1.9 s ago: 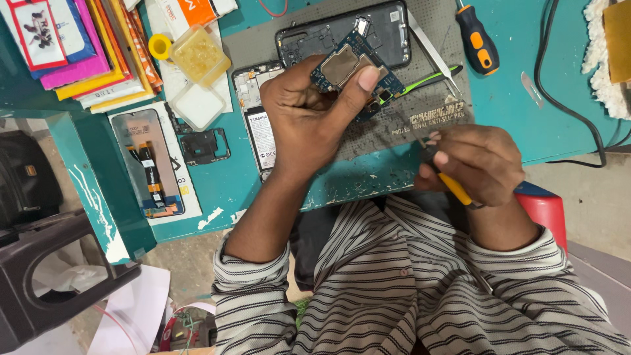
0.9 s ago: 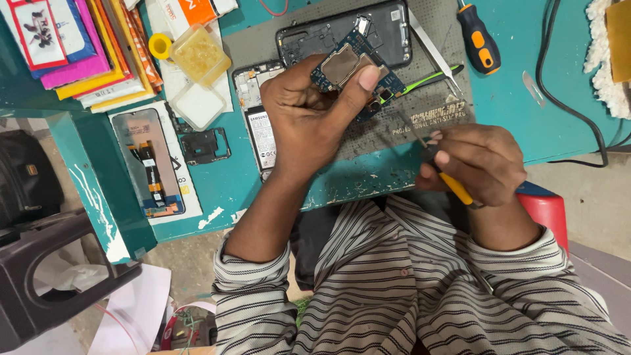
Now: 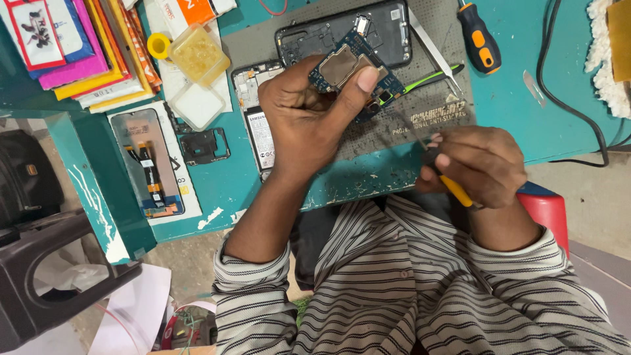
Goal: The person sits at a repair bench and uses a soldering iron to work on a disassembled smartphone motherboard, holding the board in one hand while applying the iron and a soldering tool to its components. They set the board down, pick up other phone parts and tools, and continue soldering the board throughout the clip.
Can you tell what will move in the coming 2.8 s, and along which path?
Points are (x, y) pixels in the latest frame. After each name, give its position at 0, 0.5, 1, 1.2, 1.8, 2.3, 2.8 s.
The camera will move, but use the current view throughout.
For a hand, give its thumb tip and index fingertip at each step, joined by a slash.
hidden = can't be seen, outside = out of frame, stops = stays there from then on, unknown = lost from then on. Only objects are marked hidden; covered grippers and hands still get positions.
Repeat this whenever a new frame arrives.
blue smartphone motherboard: (356, 69) (352, 66) (376, 120) (375, 119) (366, 125) (360, 126) (365, 129)
yellow-handled soldering iron: (436, 165) (483, 160) (585, 102) outside outside outside (559, 93)
left hand: (366, 78)/(362, 68) (360, 73)/(353, 57) (390, 125)/(371, 98) (385, 128)/(367, 106) (376, 129)/(358, 110) (356, 123)/(342, 104) (367, 129)/(351, 105)
right hand: (419, 159)/(441, 159) (471, 165)/(504, 149) (618, 137)/(593, 124) outside outside outside/(617, 103) (586, 122)/(563, 108)

